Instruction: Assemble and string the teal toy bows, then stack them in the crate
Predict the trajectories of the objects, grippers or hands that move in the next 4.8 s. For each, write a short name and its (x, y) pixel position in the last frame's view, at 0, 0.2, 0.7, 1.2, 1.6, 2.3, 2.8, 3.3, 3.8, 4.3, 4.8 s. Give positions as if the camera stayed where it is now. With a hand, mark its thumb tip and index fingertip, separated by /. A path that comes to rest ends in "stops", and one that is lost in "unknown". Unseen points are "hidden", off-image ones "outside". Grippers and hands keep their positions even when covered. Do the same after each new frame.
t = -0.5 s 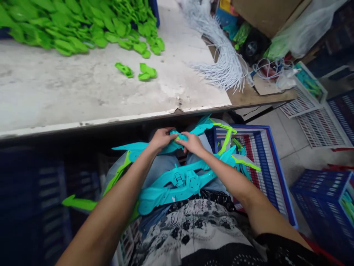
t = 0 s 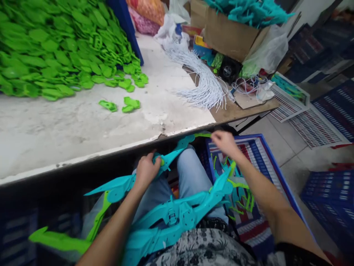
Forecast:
teal toy bow with green tips: (158, 164) (159, 164) (157, 166) (157, 166) (157, 166) (164, 163) (170, 163) (181, 153) (173, 159) (169, 161) (168, 161)
white bowstring: hidden hidden (230, 112) (226, 119) (223, 119) (216, 144) (192, 168) (189, 190) (137, 200) (140, 192) (142, 190)
small green plastic cap: (161, 161) (162, 162) (158, 161) (158, 161) (158, 161) (165, 160) (170, 159) (181, 150) hidden hidden hidden
left hand: (159, 157)/(156, 151) (162, 155)/(157, 150) (192, 155)/(192, 156) (217, 146)/(218, 143) (220, 145)/(221, 140) (192, 148)/(192, 151) (149, 188)/(148, 183) (163, 197)/(166, 200) (33, 220)/(46, 214) (22, 214)/(42, 205) (24, 211)/(43, 203)
right hand: (212, 137)/(208, 140) (225, 104)/(223, 104) (234, 125)/(234, 127) (225, 137)/(224, 138) (224, 139)/(222, 139) (225, 145)/(229, 132) (212, 140)/(208, 137) (157, 171)/(147, 164) (160, 171)/(153, 163) (159, 172)/(152, 166) (159, 173)/(152, 167)

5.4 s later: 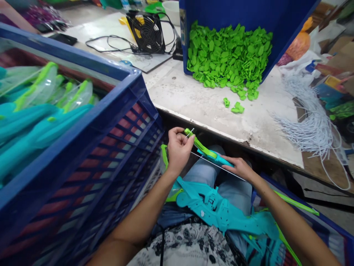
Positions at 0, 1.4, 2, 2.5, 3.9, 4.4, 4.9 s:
teal toy bow with green tips: (226, 163) (238, 175) (239, 175) (240, 175) (237, 174) (236, 173) (233, 169)
white bowstring: (230, 173) (241, 189) (243, 190) (245, 194) (225, 182) (227, 149) (230, 149)
left hand: (193, 135)/(185, 128) (178, 136)/(184, 139) (180, 139)/(180, 139) (180, 139)/(179, 142) (182, 139)/(180, 139) (227, 167)/(229, 159) (225, 164)/(225, 156)
right hand: (222, 166)/(218, 157) (178, 141)/(177, 146) (181, 140)/(177, 141) (182, 142)/(175, 141) (218, 178)/(225, 162) (232, 154)/(230, 148) (239, 109)/(235, 110)

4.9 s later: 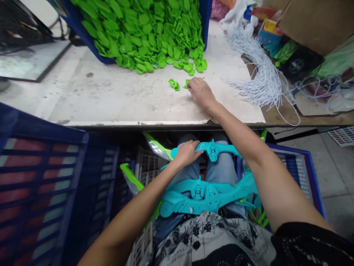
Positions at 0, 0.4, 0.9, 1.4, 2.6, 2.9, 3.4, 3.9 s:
small green plastic cap: (186, 86) (218, 154) (214, 151) hidden (214, 157) (214, 156) (214, 154) (215, 153)
left hand: (201, 151)/(200, 142) (211, 145)/(211, 144) (211, 147)/(211, 147) (216, 153)/(210, 150) (216, 153)/(210, 149) (218, 153)/(211, 149) (217, 154)/(211, 149) (210, 157)/(210, 141)
right hand: (189, 88)/(187, 91) (220, 152)/(216, 153) (214, 152)/(210, 150) (213, 154)/(213, 139) (212, 157)/(214, 142) (212, 157)/(214, 142) (212, 159)/(215, 146) (225, 159)/(222, 145)

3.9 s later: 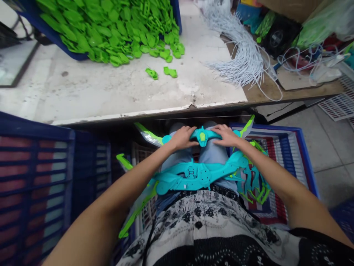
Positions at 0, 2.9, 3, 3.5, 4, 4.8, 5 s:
teal toy bow with green tips: (204, 176) (204, 179) (204, 182) (201, 155) (193, 137) stops
left hand: (197, 141)/(196, 126) (136, 225)/(132, 195) (158, 208)/(159, 182) (158, 167)/(162, 150) (184, 177)/(188, 163) (192, 170)/(191, 158) (186, 153)/(187, 148)
right hand: (213, 141)/(209, 128) (212, 186)/(200, 166) (215, 182)/(201, 171) (215, 157)/(203, 149) (201, 141)/(194, 134) (182, 81)/(183, 81) (165, 66)/(170, 66)

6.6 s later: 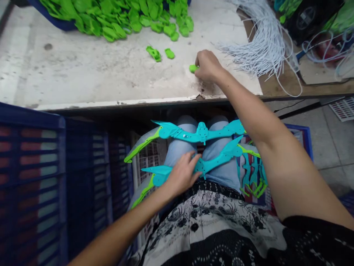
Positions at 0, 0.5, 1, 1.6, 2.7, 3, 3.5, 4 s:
teal toy bow with green tips: (202, 134) (202, 134) (201, 131) (203, 126) (201, 127) (201, 133) stops
small green plastic cap: hidden hidden (197, 56) (207, 131) hidden hidden hidden hidden
small green plastic cap: (194, 69) (192, 66) (195, 67) (195, 67) (195, 67) (195, 67) (204, 102) (202, 132)
left hand: (198, 167)/(200, 154) (194, 177)/(201, 160) (197, 138)/(203, 127) (203, 124)/(201, 125) (203, 130)/(200, 124) (202, 144)/(208, 134) (196, 125)/(197, 121) (203, 128)/(201, 129)
right hand: (195, 70)/(193, 67) (195, 67)/(195, 67) (200, 59)/(198, 58) (208, 134)/(208, 131) (198, 135)/(205, 139) (205, 81)/(205, 82) (204, 97)/(198, 100) (199, 130)/(198, 130)

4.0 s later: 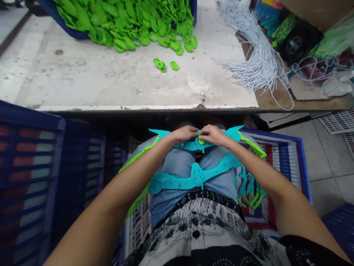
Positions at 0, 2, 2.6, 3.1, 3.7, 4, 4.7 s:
teal toy bow with green tips: (197, 176) (197, 175) (202, 171) (200, 169) stops
small green plastic cap: (175, 66) (171, 64) (204, 171) (202, 171) stops
left hand: (202, 136)/(200, 137) (199, 170)/(198, 168) (204, 158)/(204, 161) (206, 168)/(203, 158) (204, 167)/(203, 160) (205, 168)/(204, 160) (202, 166)/(202, 161)
right hand: (199, 138)/(197, 138) (174, 66)/(173, 66) (207, 170)/(205, 171) (201, 171)/(206, 165) (200, 174)/(205, 163) (199, 174)/(205, 162) (197, 173)/(201, 163)

